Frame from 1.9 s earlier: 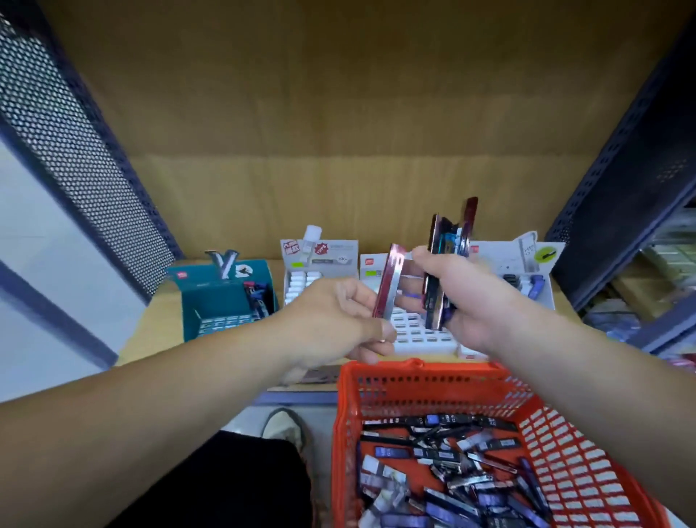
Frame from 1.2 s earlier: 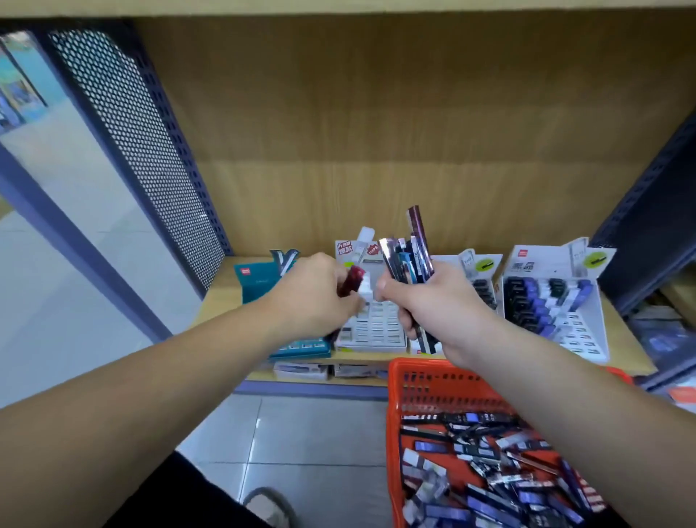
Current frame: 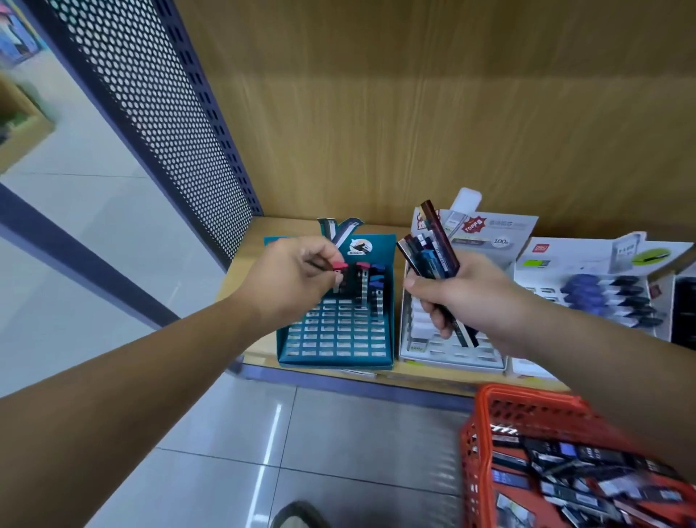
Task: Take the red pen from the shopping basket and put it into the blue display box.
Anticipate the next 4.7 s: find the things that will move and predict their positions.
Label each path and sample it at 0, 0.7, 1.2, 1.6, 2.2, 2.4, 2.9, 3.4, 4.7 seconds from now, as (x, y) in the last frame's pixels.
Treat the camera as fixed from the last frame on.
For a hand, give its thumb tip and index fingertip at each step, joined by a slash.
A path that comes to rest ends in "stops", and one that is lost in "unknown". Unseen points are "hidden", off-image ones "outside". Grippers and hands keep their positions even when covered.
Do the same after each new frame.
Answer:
bunch of red, blue and black pen cases: (438, 272) (429, 277) (431, 277) (428, 277) (412, 290) (432, 277) (419, 272) (435, 281) (459, 286)
red pen case with pink cap: (339, 277) (349, 289) (348, 287) (358, 295) hidden hidden hidden hidden hidden
red pen case with pink cap: hidden hidden hidden hidden (374, 295) (384, 299) (365, 297) (355, 297) (360, 300)
left hand: (337, 279)/(339, 275) (343, 287)/(344, 281) (340, 285)/(337, 282) (352, 291)/(356, 286) (361, 274)/(366, 261) (346, 272)/(350, 261) (382, 311)/(376, 299) (348, 299)/(352, 296) (346, 258)/(351, 259)
right hand: (406, 281)/(412, 280) (393, 285)/(399, 286) (395, 289)/(402, 288) (392, 291)/(400, 294) (375, 309)/(379, 316) (388, 287)/(384, 292) (384, 288)/(390, 302) (398, 294)/(410, 303) (411, 291)/(410, 297)

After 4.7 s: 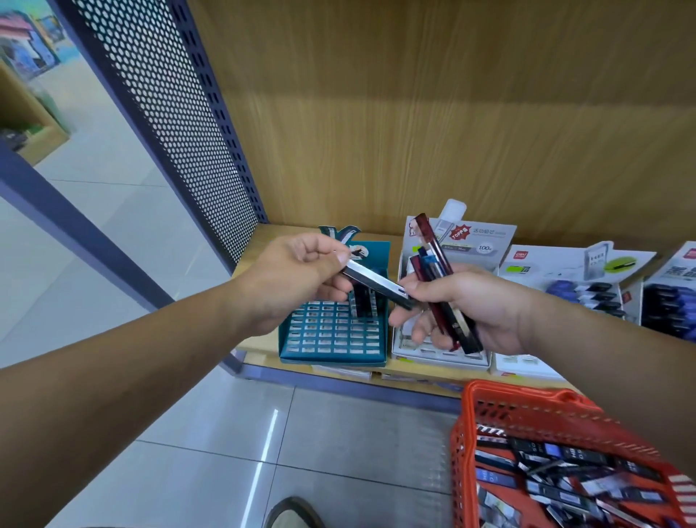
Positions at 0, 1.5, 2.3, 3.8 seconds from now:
bunch of red, blue and black pen cases: (444, 285) (409, 277) (412, 279) (436, 295)
black pen case: (380, 283) (334, 280) (337, 286) hidden
left hand: (345, 259)/(349, 261) (329, 287)/(330, 285) (333, 290)/(323, 302) (368, 308)/(361, 305)
right hand: (402, 289)/(400, 295) (380, 285)/(384, 291) (379, 289)/(387, 290) (396, 286)/(415, 309)

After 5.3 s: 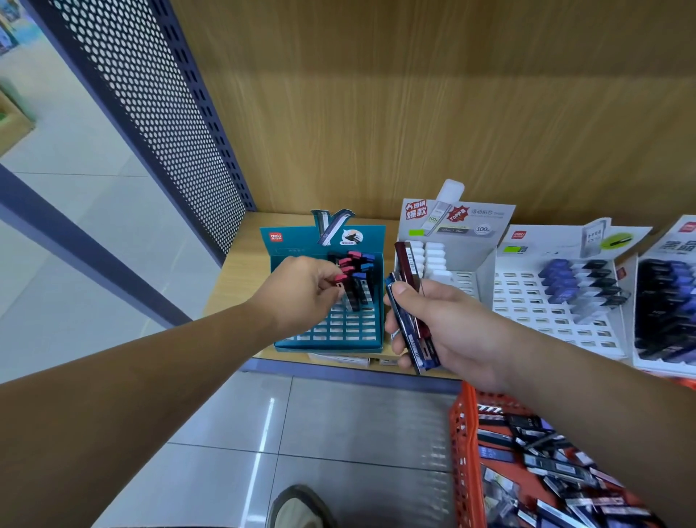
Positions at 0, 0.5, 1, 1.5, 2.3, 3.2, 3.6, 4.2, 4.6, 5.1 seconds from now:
bunch of red, blue and black pen cases: (412, 310) (412, 313) (412, 312) (413, 313) (412, 317) (410, 311) (410, 311) (400, 284) (396, 290) (391, 316)
red pen case with pink cap: (350, 292) (353, 287) (353, 290) (348, 293) (343, 289) (337, 285) (343, 291) (342, 290) (347, 301) hidden
left hand: (339, 291)/(343, 297) (341, 282)/(338, 295) (343, 284)/(338, 295) (339, 289)/(337, 292) (347, 297)/(336, 301) (330, 289)/(337, 281) (338, 294)/(341, 279) (338, 298)/(339, 295) (342, 301)/(338, 301) (348, 274)/(359, 269)
right hand: (391, 284)/(385, 302) (391, 287)/(383, 304) (393, 288)/(385, 305) (392, 290)/(384, 307) (389, 298)/(388, 318) (389, 290)/(386, 310) (389, 291)/(386, 310) (379, 267)/(384, 287) (378, 275)/(381, 296) (376, 302)/(368, 306)

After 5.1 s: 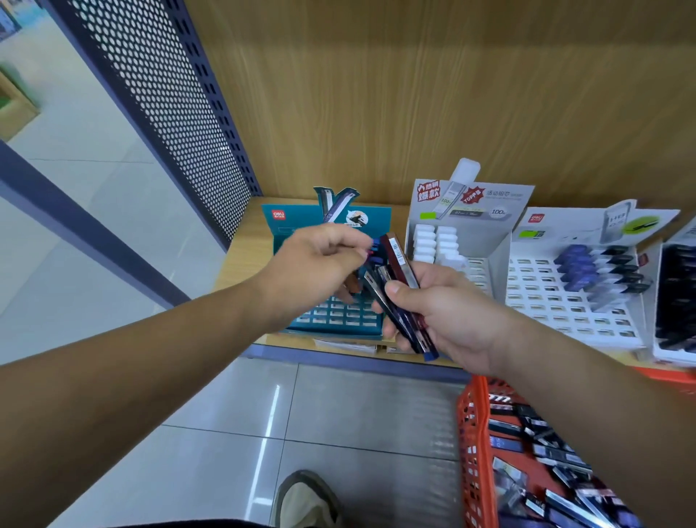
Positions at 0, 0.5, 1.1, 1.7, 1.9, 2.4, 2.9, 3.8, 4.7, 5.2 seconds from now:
bunch of red, blue and black pen cases: (401, 300) (432, 265) (443, 293) (442, 292) (440, 287) (440, 281) (440, 279) (401, 263) hidden hidden
dark pen case with blue cap: hidden (392, 297) (370, 270) (370, 278) (375, 276) (377, 277) (371, 282) hidden hidden hidden
left hand: (357, 257)/(368, 252) (374, 258)/(371, 254) (358, 248)/(358, 248) (359, 263)/(355, 266) (367, 258)/(367, 263) (376, 262)/(374, 265) (369, 272)/(370, 268) (359, 299)/(366, 277) (328, 321)/(335, 296) (331, 328)/(337, 299)
right hand: (386, 286)/(378, 290) (425, 276)/(414, 276) (429, 281)/(420, 284) (429, 278)/(420, 282) (425, 275)/(416, 275) (427, 270)/(416, 269) (427, 268)/(416, 268) (395, 288)/(380, 281) (369, 269)/(377, 276) (376, 265)/(377, 267)

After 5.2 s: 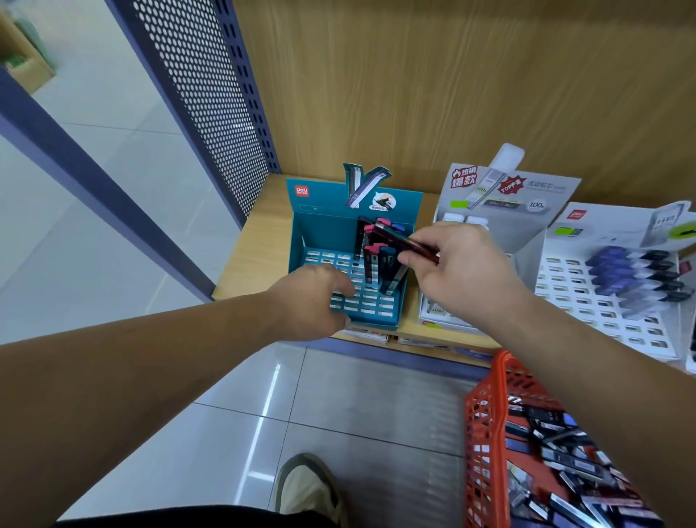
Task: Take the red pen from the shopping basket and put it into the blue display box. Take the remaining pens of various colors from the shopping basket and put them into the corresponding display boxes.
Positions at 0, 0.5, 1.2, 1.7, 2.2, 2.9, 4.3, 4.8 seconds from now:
red pen case with pink cap: (406, 242) (393, 254) (392, 253) (383, 267) (392, 251) (381, 269) hidden hidden
left hand: (347, 314)/(355, 286) (348, 317)/(354, 289) (357, 269)/(355, 274) (388, 291)/(378, 278) (380, 277)/(362, 274) (337, 316)/(344, 283) (639, 501)/(611, 481) (600, 500)/(587, 416)
right hand: (403, 252)/(402, 255) (403, 265)/(396, 265) (424, 277)/(413, 244) (389, 255)/(395, 266) (376, 254)/(387, 267) (370, 270)/(381, 266) outside (665, 506)/(684, 489)

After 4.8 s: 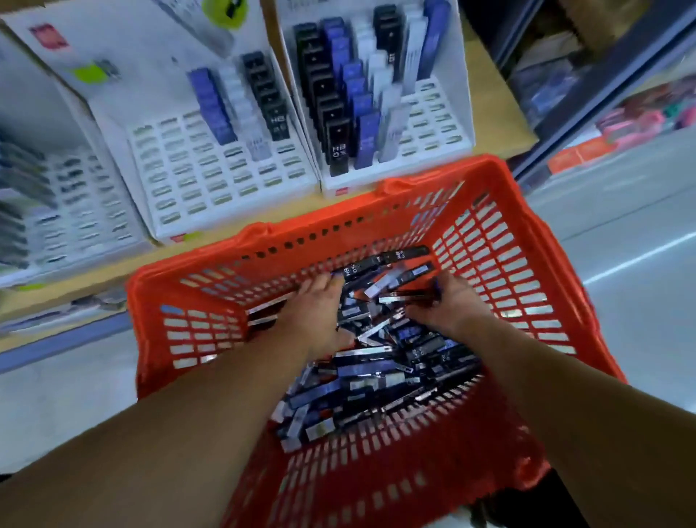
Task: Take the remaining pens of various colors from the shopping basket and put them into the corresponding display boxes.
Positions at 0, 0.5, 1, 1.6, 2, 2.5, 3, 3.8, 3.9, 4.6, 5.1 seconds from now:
bunch of black and grey pen cases: hidden hidden (350, 331) (322, 326) (319, 318) (289, 300) (241, 275) (207, 183) (156, 169) hidden outside
bunch of red and purple pen cases: hidden hidden hidden (391, 299) (407, 300) (434, 305) (455, 212) (434, 168) (410, 175) outside outside
left hand: (355, 338)/(337, 269) (361, 344)/(340, 287) (349, 343)/(336, 318) (326, 341)/(307, 316) (332, 329)/(316, 345) (333, 331)/(307, 353) (341, 402)/(290, 351) (286, 276)/(247, 237) (275, 251)/(233, 219) unknown
right hand: (400, 314)/(422, 287) (389, 328)/(418, 276) (368, 345)/(391, 297) (400, 322)/(393, 299) (368, 269)/(373, 284) (320, 207)/(340, 247) (320, 94)/(340, 122) (387, 89)/(384, 104) (354, 70)/(355, 92) unknown

